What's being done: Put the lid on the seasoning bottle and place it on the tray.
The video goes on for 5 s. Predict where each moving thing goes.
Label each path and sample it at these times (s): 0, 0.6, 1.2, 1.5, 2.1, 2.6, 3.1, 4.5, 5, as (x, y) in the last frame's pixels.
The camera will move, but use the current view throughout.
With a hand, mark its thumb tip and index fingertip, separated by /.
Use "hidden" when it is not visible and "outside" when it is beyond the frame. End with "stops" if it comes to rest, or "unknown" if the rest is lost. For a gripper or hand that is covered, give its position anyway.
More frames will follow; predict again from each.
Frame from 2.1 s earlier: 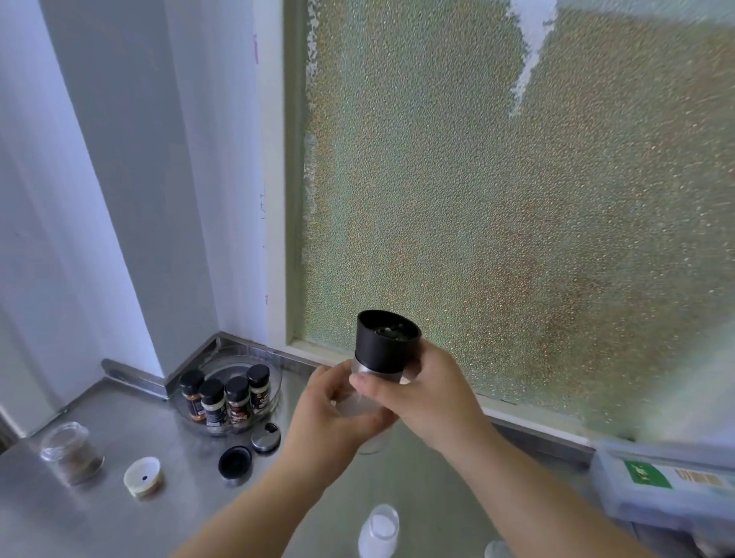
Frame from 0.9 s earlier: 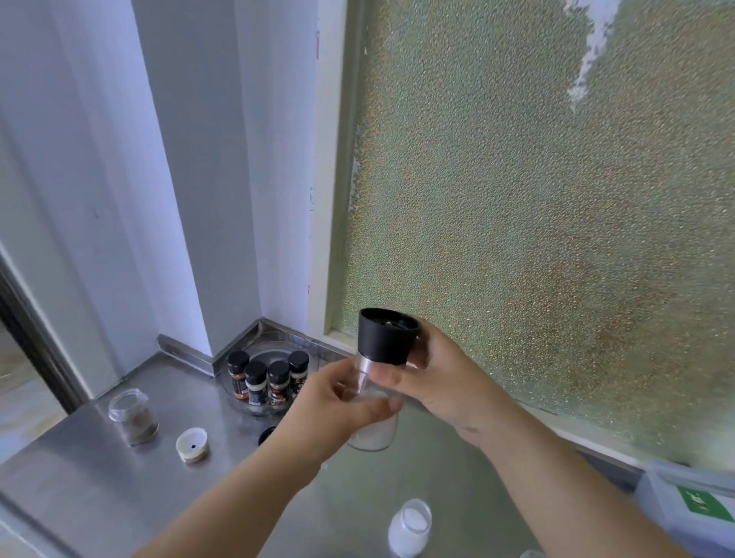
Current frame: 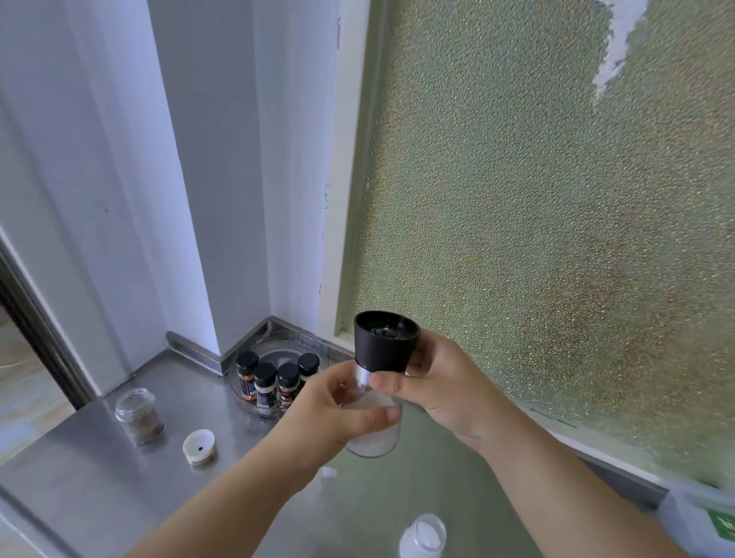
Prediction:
glass grinder with black top: (379, 380) (374, 377) (352, 382) (350, 369) (293, 363) (278, 378) (264, 377) stops
small clear bottle of white seasoning: (423, 538) (423, 538) hidden hidden hidden hidden hidden (428, 540) (303, 487)
left hand: (401, 418)/(391, 387) (401, 417)/(388, 375) (323, 399)/(318, 356) (309, 385)/(314, 345) (236, 423)/(253, 376) (234, 376)/(240, 339) (231, 382)/(235, 345) outside/(443, 527) (319, 522)/(317, 470)
right hand: (371, 387)/(365, 344) (355, 390)/(360, 348) (339, 393)/(350, 365) (336, 376)/(349, 356) (282, 371)/(293, 354) (266, 386)/(284, 367) (256, 384)/(267, 364) (472, 535)/(468, 507) (359, 499)/(354, 479)

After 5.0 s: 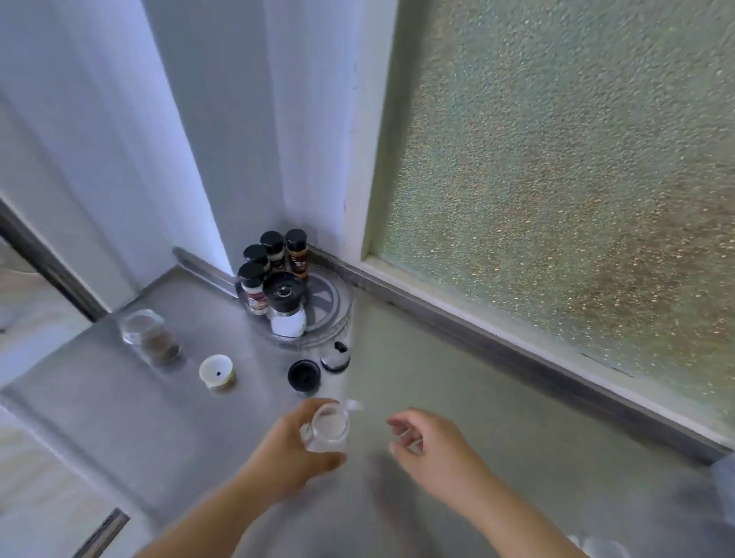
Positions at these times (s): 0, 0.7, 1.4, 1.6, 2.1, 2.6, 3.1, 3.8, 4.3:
small clear bottle of white seasoning: (327, 429) (133, 414) (398, 400) (480, 429) (520, 450) (492, 424) (475, 414) (356, 381) (322, 309)
cream plastic lid: (217, 372) (210, 374) (448, 394) (547, 436) (595, 466) (581, 448) (563, 431) (392, 370) (333, 285)
left hand: (345, 465)/(343, 412) (144, 430)/(133, 383) (424, 445)/(433, 381) (523, 492)/(536, 417) (580, 521)/(580, 407) (544, 494)/(552, 402) (531, 482)/(523, 389) (396, 421)/(387, 355) (259, 370)/(257, 333)
right hand: (389, 443)/(383, 421) (203, 380)/(204, 353) (440, 415)/(422, 356) (533, 464)/(511, 389) (573, 419)/(572, 460) (569, 477)/(544, 401) (533, 447)/(541, 409) (369, 400)/(374, 348) (324, 303)/(326, 263)

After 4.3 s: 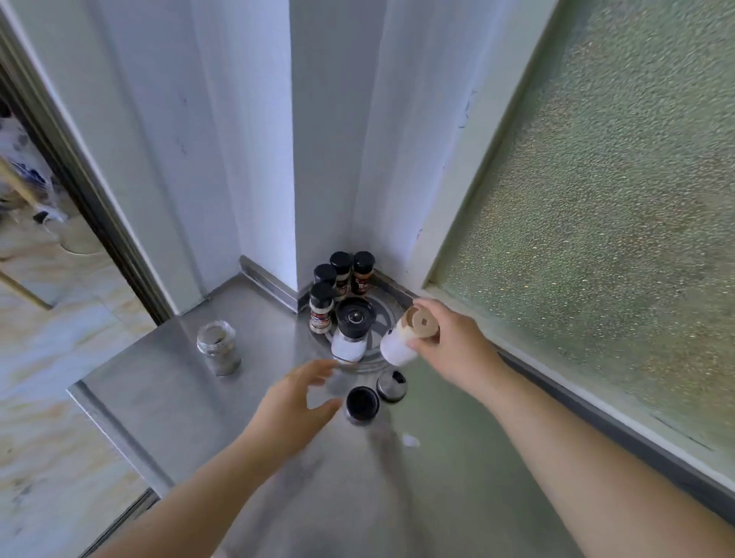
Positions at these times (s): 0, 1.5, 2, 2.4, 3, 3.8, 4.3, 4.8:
small clear bottle of white seasoning: (400, 344) (369, 341) stops
cream plastic lid: (419, 323) (378, 324) stops
glass jar of brown seasoning: (218, 347) (217, 346) (282, 348) (374, 366) (473, 405) (488, 435) (500, 437) (507, 441)
steel shaker lid with black rim: (362, 404) (321, 391) (331, 328) (416, 358) (535, 404) (600, 421) (577, 445) (600, 461)
left hand: (339, 402)/(338, 363) (236, 363)/(203, 332) (305, 377)/(298, 325) (409, 403)/(403, 342) (510, 455)/(493, 355) (507, 481)/(510, 409) (539, 493)/(520, 382) (541, 490)/(524, 377)
right hand: (408, 341)/(411, 298) (315, 403)/(304, 366) (321, 356)/(315, 310) (410, 388)/(387, 328) (498, 392)/(518, 390) (558, 460)/(543, 387) (516, 437)/(539, 417) (535, 430)/(510, 401)

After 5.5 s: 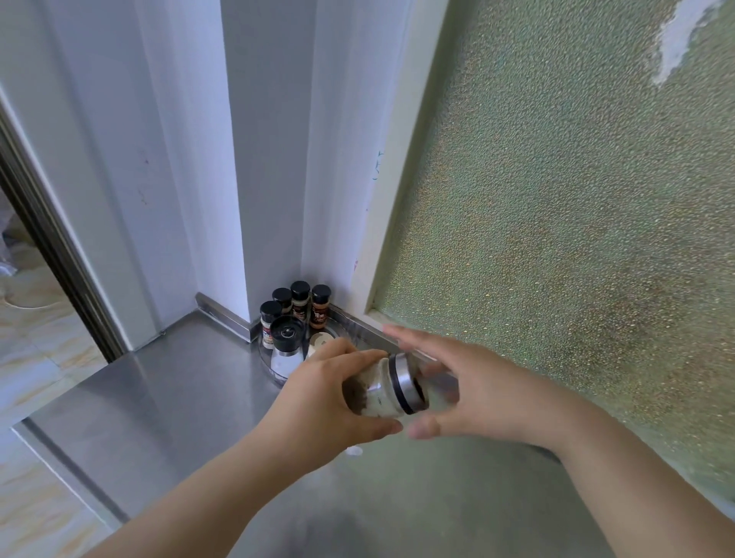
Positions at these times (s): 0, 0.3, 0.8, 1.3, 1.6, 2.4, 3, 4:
glass jar of brown seasoning: (370, 389) (364, 387) (365, 382) (352, 393) (335, 390) (336, 347) (327, 362) (327, 362)
steel shaker lid with black rim: (408, 383) (399, 381) (400, 373) (384, 375) (358, 378) (338, 331) (329, 343) (329, 343)
steel shaker lid with black rim: (329, 397) (329, 397) (329, 397) (329, 397) (329, 397) (329, 397) (334, 393) outside
left hand: (405, 429)/(401, 356) (398, 427)/(397, 356) (400, 422)/(398, 351) (387, 420)/(387, 369) (361, 417)/(357, 361) (281, 361)/(291, 331) (301, 374)/(304, 350) outside/(549, 536)
right hand: (393, 416)/(376, 331) (388, 436)/(371, 332) (387, 413)/(378, 324) (357, 394)/(375, 362) (336, 395)/(347, 367) (331, 347)/(333, 312) (324, 405)/(346, 388) outside/(602, 539)

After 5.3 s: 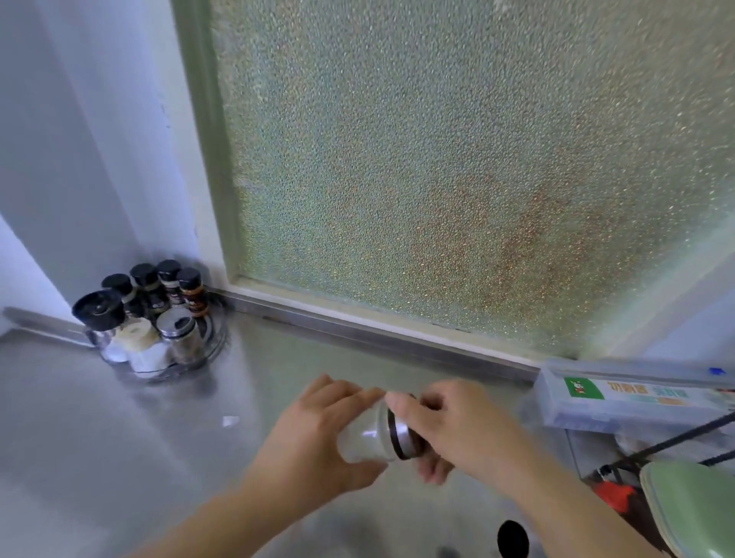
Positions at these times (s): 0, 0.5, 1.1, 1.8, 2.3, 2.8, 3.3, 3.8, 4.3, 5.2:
steel shaker lid with black rim: (405, 428) (348, 402) (322, 393) (373, 399) (358, 399) (294, 385) (222, 347) (212, 284) (162, 316) (156, 333)
glass jar of white seasoning: (366, 435) (331, 413) (316, 408) (343, 410) (330, 415) (278, 408) (217, 380) (212, 308) (172, 344) (166, 354)
left hand: (388, 469)/(387, 392) (349, 449)/(349, 376) (336, 442)/(335, 370) (370, 449)/(366, 373) (362, 454)/(354, 371) (310, 432)/(294, 358) (228, 394)/(213, 327) (158, 382)/(174, 338) (98, 349)/(109, 329) (174, 356)/(186, 346)
right hand: (382, 399)/(412, 437) (340, 401)/(350, 340) (325, 413)/(326, 335) (362, 436)/(350, 377) (334, 437)/(337, 371) (283, 427)/(273, 355) (200, 363)/(208, 328) (203, 298)/(209, 269) (156, 333)/(151, 298) (224, 359)/(230, 325)

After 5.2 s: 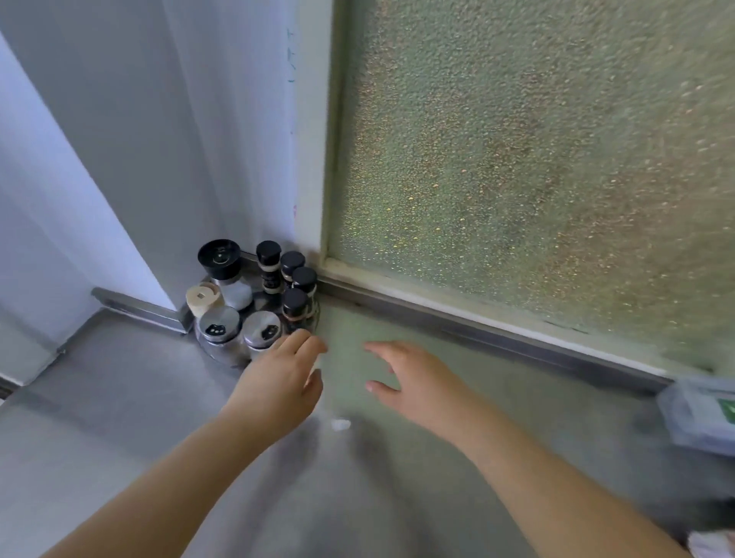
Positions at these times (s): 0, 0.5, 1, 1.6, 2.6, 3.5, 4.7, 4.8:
spice bottle with black flip cap: hidden outside outside outside (676, 545) (559, 491) (341, 400) (313, 381)
left hand: (311, 373)/(318, 359) (605, 508)/(619, 481) outside outside (639, 473)/(582, 453) (525, 478)/(506, 434) (370, 414)/(363, 379) (349, 399)/(338, 348)
right hand: (364, 377)/(361, 334) (667, 535)/(654, 482) outside outside/(734, 450) (637, 428)/(590, 381) (538, 456)/(538, 434) (352, 395)/(332, 349) (323, 380)/(299, 325)

